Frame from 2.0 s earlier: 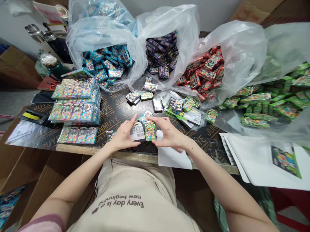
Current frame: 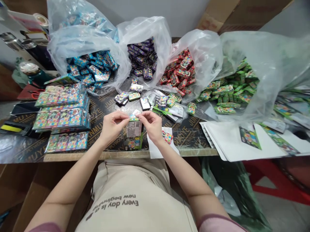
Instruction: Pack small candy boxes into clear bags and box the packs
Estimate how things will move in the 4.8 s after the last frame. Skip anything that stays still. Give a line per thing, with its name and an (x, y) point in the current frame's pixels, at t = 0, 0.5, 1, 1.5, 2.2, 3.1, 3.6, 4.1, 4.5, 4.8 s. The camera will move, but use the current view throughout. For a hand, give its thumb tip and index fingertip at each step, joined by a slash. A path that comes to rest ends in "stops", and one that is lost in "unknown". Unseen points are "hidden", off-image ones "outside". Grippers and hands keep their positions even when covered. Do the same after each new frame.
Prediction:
clear bag with printed card: (134, 134) (137, 133) (137, 133) (128, 134) (128, 132) (128, 120) (118, 131) (112, 130) (108, 132) (105, 132)
left hand: (131, 120)/(130, 120) (130, 122)/(136, 122) (131, 121)/(137, 122) (130, 122)/(130, 125) (126, 119)/(130, 117) (132, 124)/(134, 117) (125, 120)/(125, 121) (122, 126)/(126, 126) (120, 124)/(119, 126) (118, 124)/(117, 126)
right hand: (138, 116)/(139, 117) (169, 122)/(167, 121) (171, 127)/(172, 129) (134, 118)/(139, 119) (144, 112)/(143, 107) (167, 123)/(169, 121) (133, 121)/(134, 114) (136, 126)/(131, 122) (117, 121)/(125, 122) (113, 120)/(122, 121)

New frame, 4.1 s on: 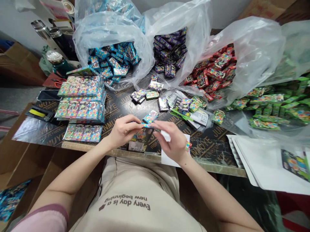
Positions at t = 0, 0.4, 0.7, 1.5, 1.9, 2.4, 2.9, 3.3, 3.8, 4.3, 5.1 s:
clear bag with printed card: (139, 139) (137, 139) (136, 138) (136, 135) (82, 134) (83, 131) stops
clear bag with printed card: hidden hidden hidden hidden hidden hidden (163, 109) (141, 135) (140, 140) (144, 138) (148, 131)
left hand: (141, 128)/(145, 129) (139, 126)/(137, 128) (136, 126)/(135, 128) (132, 138)/(133, 131) (89, 144)/(95, 137) (90, 139)/(92, 135) (152, 135)/(140, 106) (142, 133)/(154, 129) (146, 139)/(151, 134) (145, 131)/(143, 136) (145, 132)/(145, 126)
right hand: (157, 132)/(153, 126) (138, 123)/(145, 125) (133, 122)/(141, 123) (147, 113)/(149, 109) (172, 116)/(173, 112) (180, 113)/(183, 105) (172, 114)/(168, 104) (154, 121)/(157, 112) (148, 136)/(143, 121) (148, 126)/(148, 125) (158, 123)/(154, 119)

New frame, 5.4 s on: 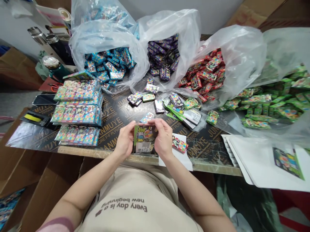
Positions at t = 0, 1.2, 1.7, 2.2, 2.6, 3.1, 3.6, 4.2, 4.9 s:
clear bag with printed card: (145, 139) (145, 142) (132, 128) (131, 134) stops
blue candy box: hidden hidden hidden hidden hidden (128, 79) (144, 118) (136, 126) (155, 130)
blue candy box: hidden hidden hidden hidden hidden (137, 89) (155, 112) stops
left hand: (137, 124)/(142, 125) (142, 135)/(143, 135) (113, 120)/(111, 115) (144, 145)/(145, 124) (142, 143)/(144, 124) (141, 144)/(144, 125) (144, 127)/(138, 115) (143, 128)/(135, 118) (135, 147)/(139, 124)
right hand: (158, 118)/(150, 122) (157, 137)/(152, 132) (144, 134)/(142, 126) (114, 92)/(113, 78) (112, 86)/(110, 79) (131, 81)/(132, 82) (151, 115)/(151, 111) (153, 140)/(156, 135) (154, 137)/(157, 119)

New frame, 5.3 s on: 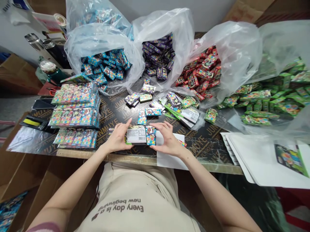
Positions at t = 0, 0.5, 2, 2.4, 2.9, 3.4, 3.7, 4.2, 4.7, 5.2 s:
purple candy box: (132, 99) (132, 99) (151, 136) (147, 139) hidden hidden hidden hidden hidden hidden
red candy box: hidden hidden hidden hidden hidden (208, 90) (184, 98) (147, 130) (148, 132) (151, 137)
red candy box: hidden hidden hidden hidden hidden hidden (189, 97) (168, 119) stops
left hand: (132, 144)/(132, 118) (132, 144)/(131, 117) (134, 150)/(140, 128) (134, 148)/(137, 124) (135, 145)/(139, 125) (136, 145)/(140, 127) (136, 146)/(139, 127) (147, 135)/(147, 134) (143, 132)/(145, 135) (136, 146)/(138, 122)
right hand: (150, 144)/(149, 125) (145, 128)/(146, 111) (152, 144)/(152, 129) (146, 151)/(149, 127) (192, 99)/(199, 87) (204, 95)/(207, 87) (179, 107)/(184, 99) (152, 133)/(148, 121) (148, 141)/(150, 121) (151, 146)/(154, 128)

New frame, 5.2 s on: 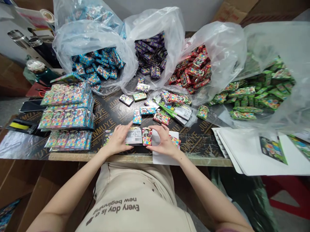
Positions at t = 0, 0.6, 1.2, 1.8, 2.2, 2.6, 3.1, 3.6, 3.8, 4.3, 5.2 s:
clear bag with printed card: (125, 137) (125, 136) (127, 137) (128, 138) (127, 137) (132, 132) (134, 136) (137, 139) stops
green candy box: (203, 112) (208, 110) (170, 124) (149, 131) (148, 137) hidden hidden hidden hidden hidden hidden
left hand: (132, 145)/(133, 121) (133, 143)/(133, 121) (133, 143)/(136, 122) (136, 147)/(137, 122) (135, 147)/(134, 120) (132, 123)/(128, 115) (127, 119)/(128, 116) (132, 121)/(130, 119) (133, 122)/(132, 121) (135, 127)/(139, 127) (134, 128)/(141, 127)
right hand: (147, 145)/(149, 127) (186, 117)/(193, 104) (170, 133)/(172, 115) (150, 138)/(150, 120) (150, 147)/(146, 129) (146, 114)/(148, 107) (142, 118)/(145, 109) (141, 120)/(142, 118) (140, 120)/(142, 120) (167, 119)/(163, 116) (172, 132)/(170, 134)

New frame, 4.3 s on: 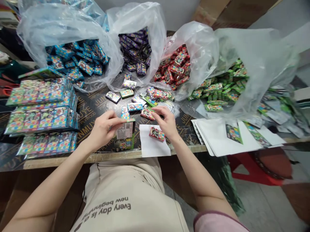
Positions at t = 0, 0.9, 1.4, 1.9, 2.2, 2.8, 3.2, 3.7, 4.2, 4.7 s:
clear bag with printed card: (124, 135) (126, 135) (124, 138) (121, 138) (123, 138) (112, 128) (106, 132) (123, 135) (117, 136) (116, 138)
left hand: (122, 123)/(126, 123) (122, 125)/(128, 123) (122, 124)/(121, 127) (123, 126)/(120, 128) (122, 126)/(125, 124) (117, 144)/(128, 132) (116, 142)/(121, 135) (121, 122)/(121, 119) (116, 125)/(117, 124) (116, 122)/(114, 125)
right hand: (152, 114)/(149, 111) (158, 126)/(157, 128) (143, 116)/(146, 108) (125, 121)/(116, 110) (127, 115)/(125, 104) (150, 125)/(150, 126) (153, 124)/(151, 125) (143, 118)/(146, 113) (128, 119)/(134, 113) (124, 121)/(130, 118)

